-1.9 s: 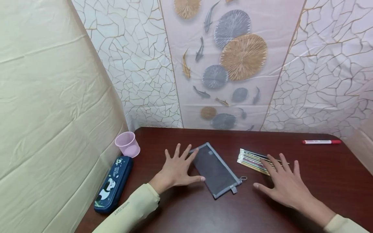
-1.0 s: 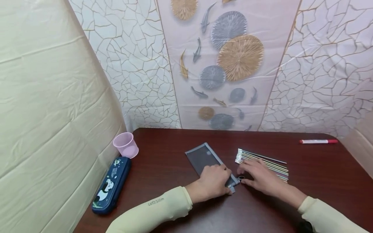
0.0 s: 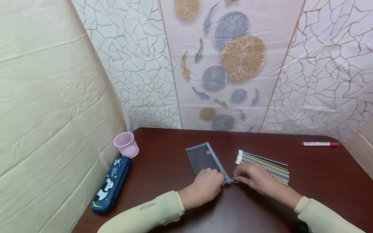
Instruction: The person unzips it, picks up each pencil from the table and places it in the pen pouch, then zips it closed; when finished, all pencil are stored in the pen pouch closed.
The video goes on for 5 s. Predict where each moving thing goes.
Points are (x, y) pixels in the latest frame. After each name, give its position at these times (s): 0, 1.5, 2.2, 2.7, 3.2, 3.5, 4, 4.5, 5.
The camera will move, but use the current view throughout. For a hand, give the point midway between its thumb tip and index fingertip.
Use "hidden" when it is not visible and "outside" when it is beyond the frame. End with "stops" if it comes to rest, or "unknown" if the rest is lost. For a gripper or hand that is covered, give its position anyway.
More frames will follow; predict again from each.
gray mesh zipper pen pouch: (207, 162) (211, 158) (214, 157) (215, 155) (210, 157) (210, 157) (211, 160) (211, 165) (212, 167)
left hand: (221, 181) (209, 177) (205, 173) (200, 163) (199, 166) (202, 167) (206, 173) (220, 161) (221, 161)
right hand: (237, 177) (228, 140) (232, 134) (237, 135) (235, 144) (225, 161) (224, 163) (223, 162) (222, 160)

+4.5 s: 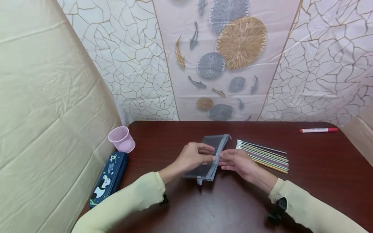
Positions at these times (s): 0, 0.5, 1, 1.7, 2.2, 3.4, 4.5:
gray mesh zipper pen pouch: (210, 159) (211, 160) (210, 159) (214, 157) (211, 158) (213, 159) (207, 167)
left hand: (219, 154) (220, 154) (216, 152) (204, 144) (195, 143) (206, 148) (209, 153)
right hand: (222, 155) (221, 153) (221, 155) (235, 161) (238, 158) (266, 135) (265, 143)

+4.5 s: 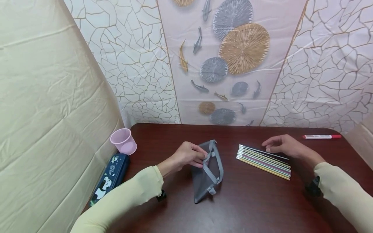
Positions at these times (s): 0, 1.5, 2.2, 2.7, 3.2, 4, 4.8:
blue-gray pencil: (265, 152) (265, 149) (263, 148) (245, 155) (225, 166) (214, 168) hidden
right hand: (267, 148) (268, 150) (266, 148) (247, 155) (225, 162) (215, 161) (222, 162)

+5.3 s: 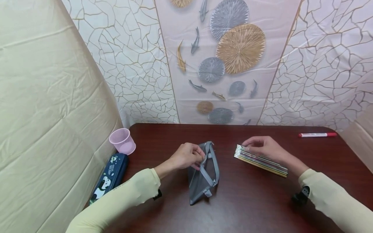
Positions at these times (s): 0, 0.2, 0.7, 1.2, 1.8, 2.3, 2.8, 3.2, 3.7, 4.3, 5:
black and pale yellow patterned pencil: (262, 154) (262, 154) (262, 154) (262, 154) (263, 152) (263, 152) (263, 152) (261, 151) (241, 163) (226, 165) (221, 167)
left hand: (207, 158) (207, 158) (209, 157) (209, 156) (210, 156) (211, 157) (211, 157) (211, 158) (211, 158) (214, 158) (216, 159)
right hand: (248, 147) (255, 145) (262, 149) (261, 150) (261, 150) (260, 150) (261, 150) (259, 150) (240, 159) (222, 157) (219, 155)

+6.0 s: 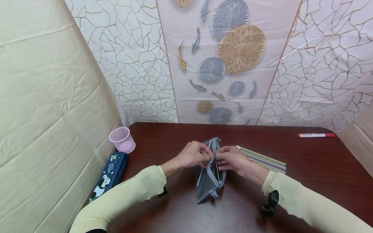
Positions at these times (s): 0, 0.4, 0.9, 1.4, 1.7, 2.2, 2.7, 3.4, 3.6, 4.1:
left hand: (216, 157) (211, 155) stops
right hand: (217, 155) (222, 152) (241, 148) (259, 148) (263, 149) (264, 152) (265, 152) (264, 153) stops

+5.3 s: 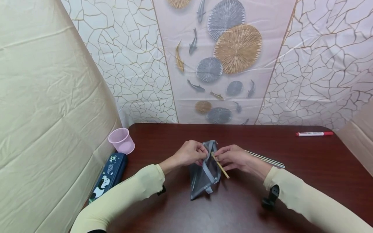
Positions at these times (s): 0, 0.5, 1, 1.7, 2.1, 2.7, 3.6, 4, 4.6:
right hand: (218, 156) (213, 157) (215, 156) (241, 147) (253, 148) (260, 152) stops

